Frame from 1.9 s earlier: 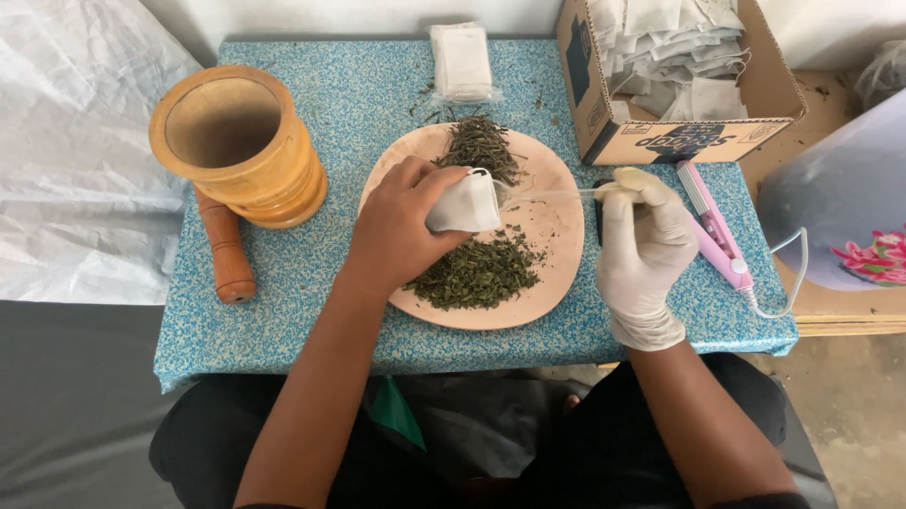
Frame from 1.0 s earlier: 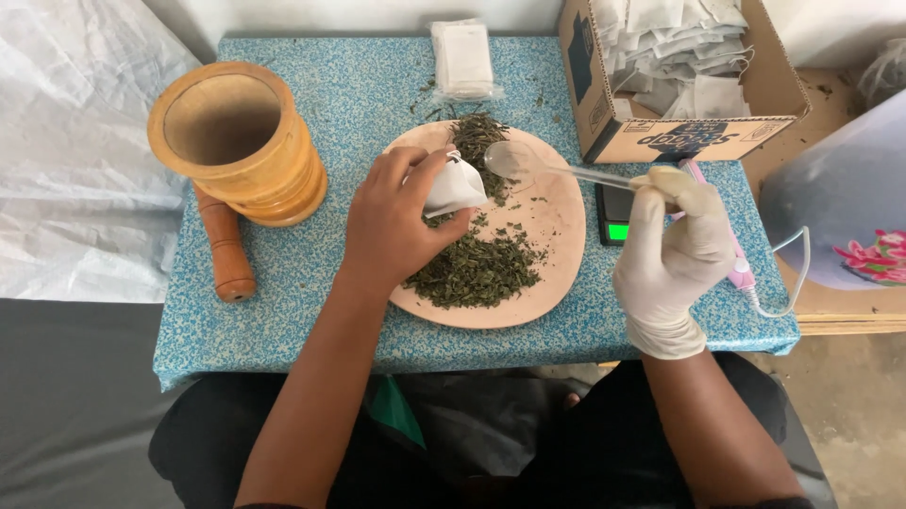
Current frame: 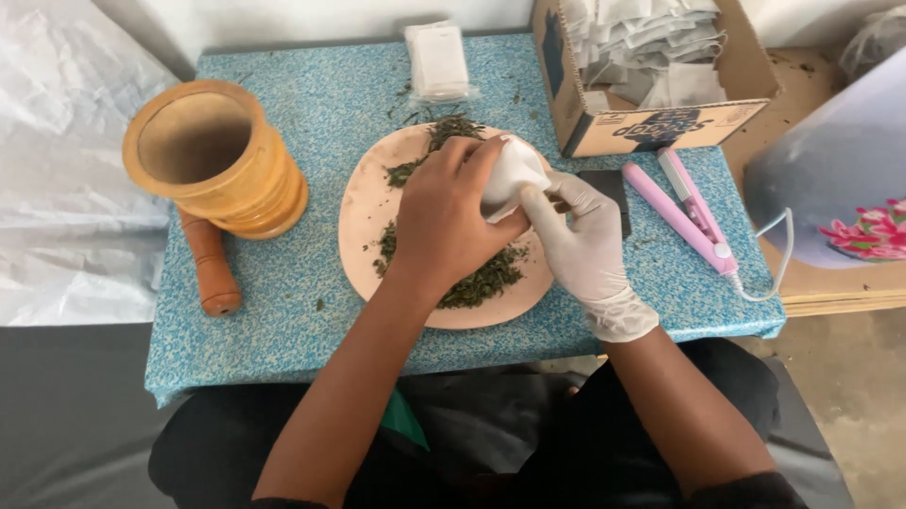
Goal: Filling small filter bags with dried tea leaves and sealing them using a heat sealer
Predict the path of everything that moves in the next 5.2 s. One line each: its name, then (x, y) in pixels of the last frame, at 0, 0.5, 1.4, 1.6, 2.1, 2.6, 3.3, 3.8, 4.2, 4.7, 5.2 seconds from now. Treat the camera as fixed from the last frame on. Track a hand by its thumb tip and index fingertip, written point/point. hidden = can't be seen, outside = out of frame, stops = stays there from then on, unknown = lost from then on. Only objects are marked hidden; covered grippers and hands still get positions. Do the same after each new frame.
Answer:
white filter tea bag: (512, 173) (618, 172) (608, 183) (611, 184) (610, 184) (611, 183) (612, 183) (607, 182) stops
left hand: (525, 202)/(504, 145) (594, 179)/(598, 122) (588, 185)/(592, 172) (593, 183)/(596, 165) (593, 184)/(595, 167) (594, 183)/(597, 166) (597, 182)/(599, 165) (595, 181)/(596, 162) (592, 181)/(591, 166) (590, 186)/(588, 175) (591, 191)/(589, 179)
right hand: (521, 185)/(515, 200) (626, 155)/(650, 143) (619, 170)/(623, 160) (630, 160)/(636, 151) (631, 158)/(636, 148) (632, 157)/(637, 147) (630, 157)/(634, 147) (617, 169)/(629, 162) (604, 183)/(621, 174) (599, 184)/(616, 177) (601, 191)/(616, 190)

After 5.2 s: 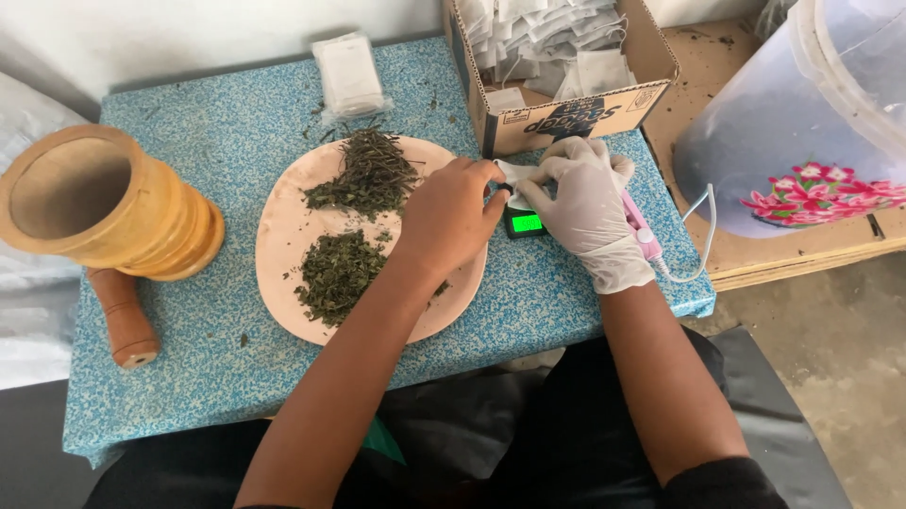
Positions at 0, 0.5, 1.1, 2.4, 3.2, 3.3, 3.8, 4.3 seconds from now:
white filter tea bag: (517, 182) (464, 152) (314, 197) (349, 230) (348, 230) (350, 230) (340, 227) (358, 223)
clear plastic spoon: hidden hidden (415, 227) (448, 181) (448, 180) (449, 180) (436, 194) (440, 196)
left hand: (500, 193)/(500, 181) (467, 184)/(465, 177) (307, 203)/(315, 203) (348, 232)/(345, 229) (345, 228)/(346, 222) (345, 230)/(345, 224) (342, 232)/(334, 187) (351, 242)/(352, 197)
right hand: (519, 190)/(534, 187) (464, 165)/(475, 166) (410, 248)/(416, 230) (476, 169)/(489, 158) (475, 170)/(490, 158) (475, 170)/(488, 160) (440, 191)/(455, 181) (440, 189)/(455, 185)

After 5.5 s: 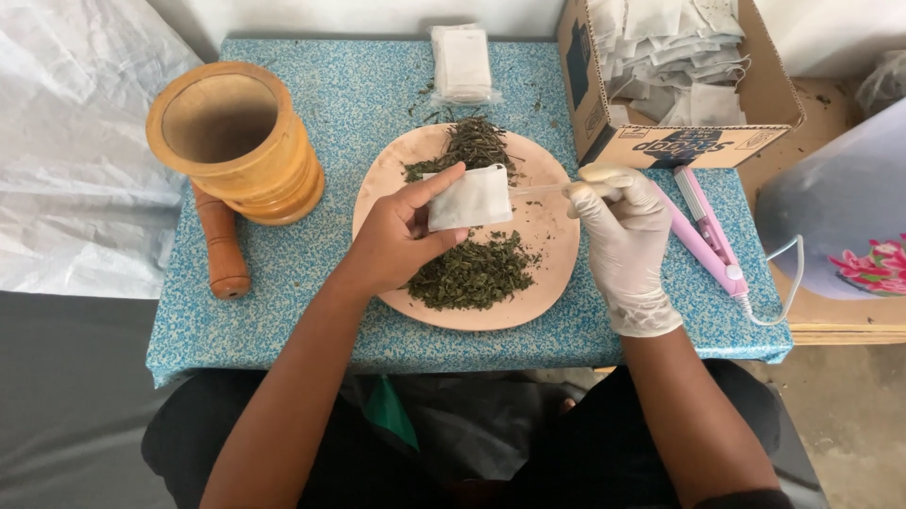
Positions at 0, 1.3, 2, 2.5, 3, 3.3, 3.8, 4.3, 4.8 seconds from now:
white filter tea bag: (470, 198) (464, 163) (624, 152) (625, 180) (628, 189) stops
clear plastic spoon: (532, 189) (504, 219) (460, 212) stops
left hand: (465, 232)/(461, 164) (418, 189)/(429, 145) (597, 179)/(609, 153) (609, 209)/(618, 197) (614, 207)/(616, 204) (621, 204)/(624, 196) stops
right hand: (575, 188)/(588, 176) (493, 230)/(510, 211) (620, 175)/(622, 166) (636, 200)/(622, 190) (653, 182)/(641, 173) (657, 174)/(652, 164) (653, 173)/(649, 167) stops

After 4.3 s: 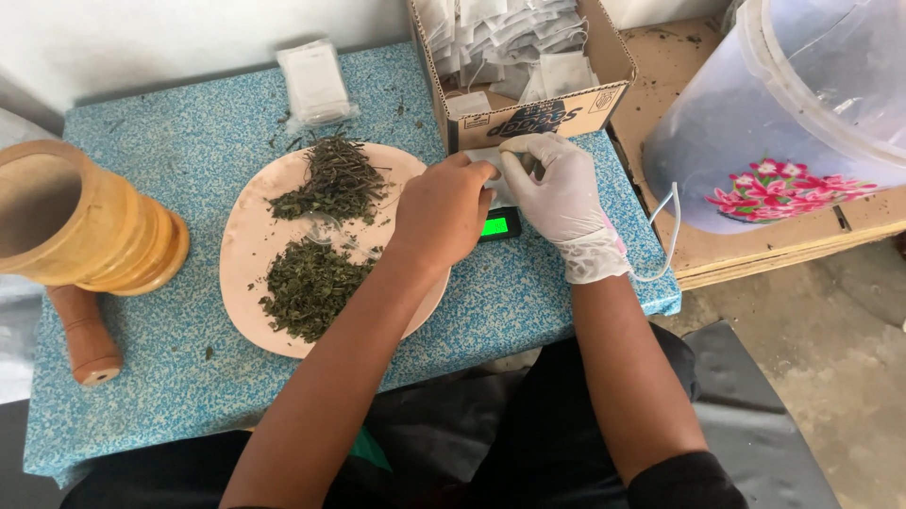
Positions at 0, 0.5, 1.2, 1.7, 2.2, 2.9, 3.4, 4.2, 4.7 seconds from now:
pink heat sealer: (612, 230) (612, 230) (612, 230) (612, 230) (612, 230) (612, 230) (591, 203) (549, 148) (536, 161)
left hand: (487, 193)/(492, 182) (486, 192)/(492, 181) (487, 195)/(489, 195) (487, 198)/(488, 190) (484, 196)/(488, 183) (486, 196)/(486, 182) (486, 175)/(456, 149) (457, 177)/(464, 154) (454, 177)/(465, 157)
right hand: (502, 154)/(502, 149) (502, 156)/(502, 151) (490, 178)/(499, 173) (494, 175)/(500, 173) (498, 174)/(499, 169) (496, 176)/(499, 173) (486, 168)/(492, 163) (532, 170)/(539, 120) (502, 189)/(530, 122)

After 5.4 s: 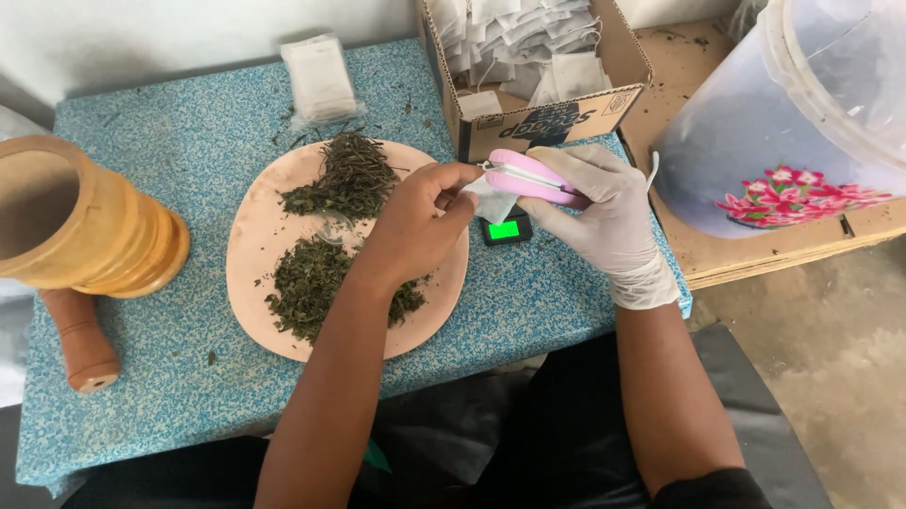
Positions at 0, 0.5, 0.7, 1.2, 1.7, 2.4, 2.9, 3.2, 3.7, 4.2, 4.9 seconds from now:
white filter tea bag: (491, 197) (491, 194) (491, 190) (486, 206) (479, 198) (493, 166) (493, 168) (500, 166) (496, 168) stops
pink heat sealer: (545, 181) (539, 175) (530, 173) (507, 177) (500, 176) (535, 143) (534, 144) (539, 141) (535, 145) stops
left hand: (472, 195)/(485, 172) (480, 197)/(493, 179) (496, 191)/(490, 166) (514, 181)/(493, 165) (503, 175)/(484, 166) (492, 180)/(481, 145) (487, 185)/(480, 156) (491, 196)/(485, 181) (489, 188)/(485, 154) (491, 190)/(485, 159) (475, 183)/(472, 150)
right hand: (515, 196)/(530, 151) (516, 196)/(528, 152) (516, 176)/(515, 149) (511, 193)/(505, 169) (513, 183)/(497, 205) (537, 148)/(530, 158) (540, 145)/(535, 196) (547, 146)/(539, 158) (536, 150)/(529, 156) (534, 150)/(526, 159) (534, 150)/(524, 165)

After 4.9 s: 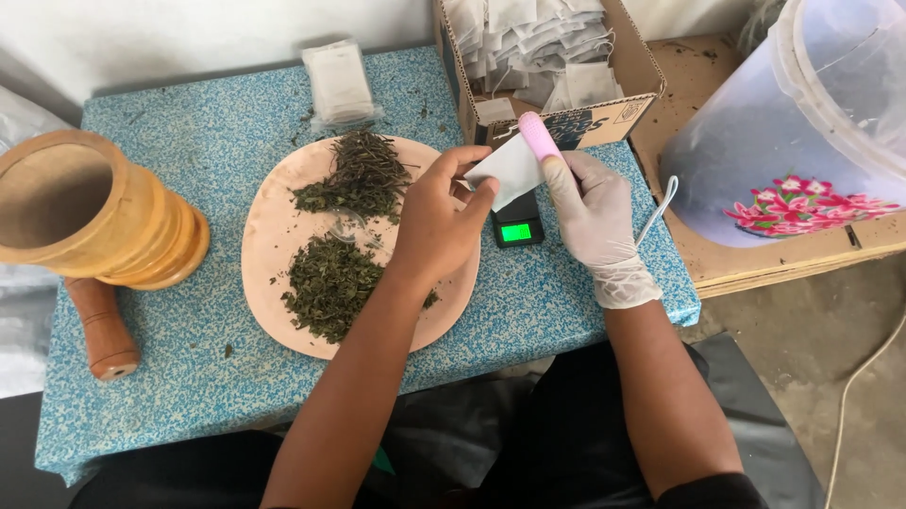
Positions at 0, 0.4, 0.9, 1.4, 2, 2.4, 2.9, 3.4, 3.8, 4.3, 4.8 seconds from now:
left hand: (491, 184)/(488, 153) (486, 184)/(486, 156) (495, 188)/(489, 171) (497, 185)/(489, 170) (502, 188)/(492, 151) (509, 209)/(500, 177) (495, 200)/(493, 169) (495, 194)/(491, 159) (498, 194)/(491, 160) (496, 194)/(487, 165) (494, 189)/(487, 169)
right hand: (549, 154)/(538, 168) (545, 156)/(534, 168) (546, 155)/(539, 161) (545, 154)/(538, 162) (536, 158)/(533, 160) (542, 160)/(537, 160) (538, 159)/(535, 159) (534, 164)/(534, 162) (535, 166)/(533, 162) (528, 165)/(532, 158) (527, 162)/(531, 160)

